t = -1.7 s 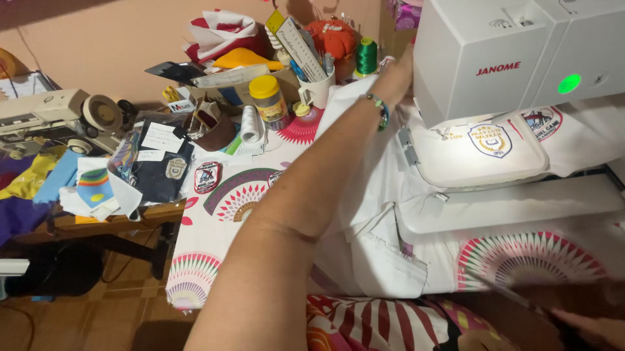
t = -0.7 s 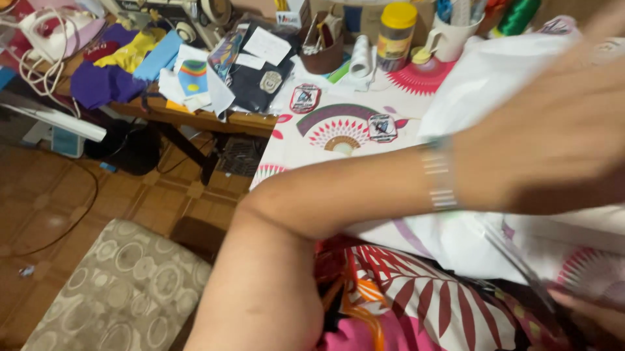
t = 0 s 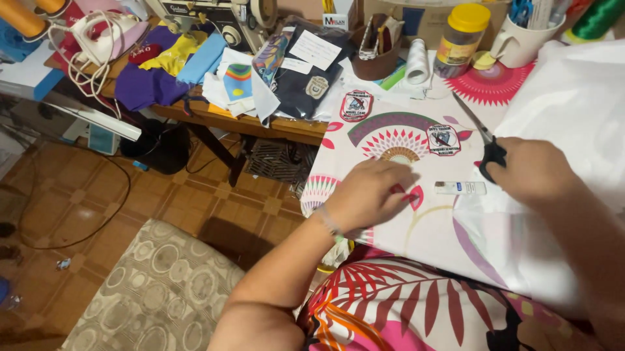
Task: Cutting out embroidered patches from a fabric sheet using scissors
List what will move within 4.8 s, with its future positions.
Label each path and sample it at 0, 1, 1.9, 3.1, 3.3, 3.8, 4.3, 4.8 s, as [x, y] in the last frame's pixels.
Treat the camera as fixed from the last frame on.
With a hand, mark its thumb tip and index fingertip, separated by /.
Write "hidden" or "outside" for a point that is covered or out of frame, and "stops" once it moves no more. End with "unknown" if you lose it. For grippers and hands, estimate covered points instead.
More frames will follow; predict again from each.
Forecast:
black-handled scissors: [486, 138] [483, 145] [525, 153] stops
red-bordered embroidered patch: [443, 139] [456, 118] [477, 128] [483, 140] [488, 137] [490, 138] [478, 158] [475, 116]
white lighter: [461, 187] [461, 187] [542, 137] [577, 143] [581, 141] [583, 139] [557, 151] [568, 139]
left hand: [410, 192]/[416, 180] [444, 115]/[445, 118] [473, 109]/[471, 126] [475, 122]/[474, 138] [482, 119]/[481, 138] [481, 121]/[479, 140] [499, 162]/[502, 166] [483, 110]/[492, 120]
right hand: [492, 166]/[499, 154] [461, 187]/[454, 168] [508, 140]/[497, 135] [502, 139]/[506, 141] [510, 134]/[510, 136] [511, 134]/[512, 135] [497, 150]/[501, 142] [565, 125]/[508, 141]

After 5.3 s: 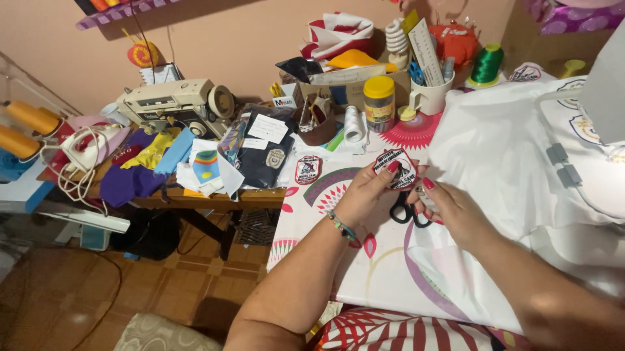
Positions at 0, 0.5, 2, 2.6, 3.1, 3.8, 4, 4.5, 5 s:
red-bordered embroidered patch: [394, 169] [394, 176] [403, 178] [403, 181] [406, 181] [410, 180] [411, 173] [406, 177] [398, 170]
white lighter: [428, 198] [427, 198] [414, 205] [442, 184] [444, 188] [445, 187] [451, 185] [446, 188] [419, 204]
left hand: [395, 163]/[410, 164] [403, 173]/[401, 168] [408, 173]/[404, 189] [412, 178]/[408, 186] [395, 164]/[395, 175] [409, 175]/[408, 164] [411, 183]/[408, 174] [406, 173]/[407, 179] [395, 159]/[405, 171]
right hand: [427, 181]/[414, 204] [427, 180]/[418, 207] [415, 196]/[412, 220] [422, 183]/[422, 186] [417, 183]/[425, 190] [418, 178]/[422, 188] [422, 177]/[426, 186] [419, 186]/[422, 190] [420, 186]/[417, 213]

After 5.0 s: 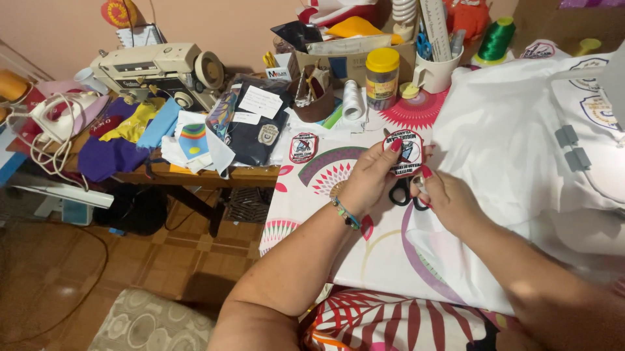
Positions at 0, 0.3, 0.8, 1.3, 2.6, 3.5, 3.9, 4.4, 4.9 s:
white lighter: [421, 187] [421, 186] [424, 182] [434, 175] [417, 185] [426, 179] [433, 174] [438, 170] [457, 165]
left hand: [403, 139]/[412, 153] [402, 140]/[411, 153] [404, 144]/[414, 157] [396, 146]/[406, 155] [408, 150]/[422, 161] [407, 146]/[419, 150] [410, 143]/[424, 145] [410, 147]/[426, 147] [396, 144]/[404, 144]
right hand: [424, 169]/[418, 197] [422, 171]/[419, 199] [427, 166]/[419, 195] [443, 156]/[428, 179] [423, 173]/[418, 196] [433, 163]/[426, 187] [438, 159]/[430, 186] [447, 153]/[431, 180] [445, 155]/[438, 160]

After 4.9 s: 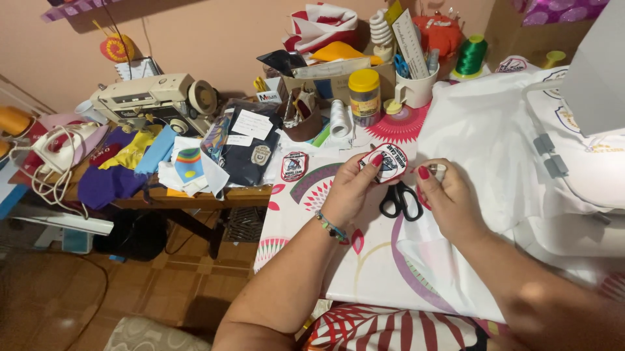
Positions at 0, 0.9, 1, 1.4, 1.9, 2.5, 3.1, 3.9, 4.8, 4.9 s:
red-bordered embroidered patch: [385, 163] [390, 169] [390, 169] [391, 170] [390, 167] [390, 168] [365, 147] [417, 172] [425, 184] [425, 184]
white lighter: [436, 175] [440, 177] [440, 177] [429, 177] [411, 190] [415, 189] [385, 221] [376, 229] stops
left hand: [379, 159]/[386, 158] [388, 162]/[390, 172] [388, 164]/[388, 173] [394, 165]/[397, 169] [388, 162]/[400, 173] [389, 161]/[404, 172] [364, 145]/[379, 147] [405, 184]/[400, 198] [410, 197]/[409, 210] [411, 198]/[409, 210]
right hand: [425, 167]/[420, 171] [418, 169]/[416, 181] [418, 168]/[416, 181] [420, 167]/[409, 182] [415, 175]/[414, 206] [422, 172]/[413, 198] [384, 223]/[380, 213] [423, 173]/[431, 171] stops

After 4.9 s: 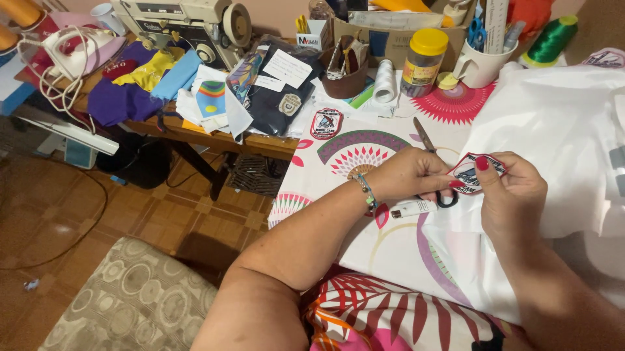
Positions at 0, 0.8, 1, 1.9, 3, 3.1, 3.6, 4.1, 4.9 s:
left hand: [458, 185]/[450, 197] [458, 193]/[447, 204] [458, 193]/[446, 205] [461, 191]/[462, 204] [472, 197]/[465, 213] [467, 188]/[464, 209] [473, 196]/[450, 203] [470, 188]/[468, 201] [471, 187]/[469, 194]

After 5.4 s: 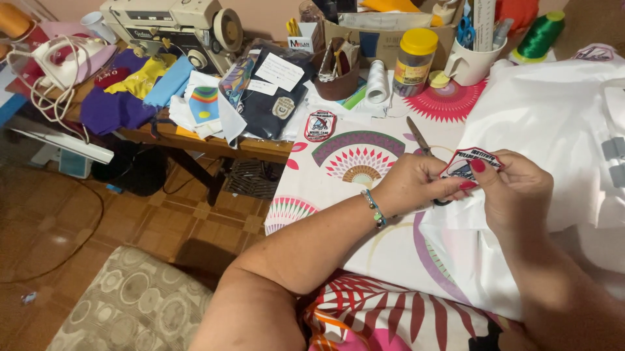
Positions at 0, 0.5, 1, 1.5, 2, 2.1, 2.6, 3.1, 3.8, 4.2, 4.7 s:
black-handled scissors: [426, 149] [426, 149] [426, 149] [426, 149] [426, 149] [426, 149] [426, 149] [426, 149] [426, 149] [429, 165] [426, 160]
red-bordered embroidered patch: [471, 167] [471, 166] [467, 164] [459, 153] [435, 162] [435, 161] [438, 157] [434, 160] [434, 158] [408, 123] [404, 115]
left hand: [465, 183]/[463, 193] [464, 181]/[464, 193] [460, 178]/[459, 191] [453, 172]/[444, 178] [436, 145]/[440, 158] [428, 136]/[433, 152] [432, 137]/[436, 154] [425, 124]/[433, 154] [438, 151]/[436, 161] [401, 120]/[411, 124] [400, 117]/[409, 114]
right hand: [477, 160]/[478, 167] [475, 161]/[477, 167] [464, 162]/[466, 164] [464, 157]/[454, 159] [436, 180]/[432, 184] [434, 179]/[433, 183] [435, 170]/[433, 182] [431, 174]/[430, 183] [430, 172]/[429, 186] [428, 183]/[430, 173] [431, 186]/[440, 162]

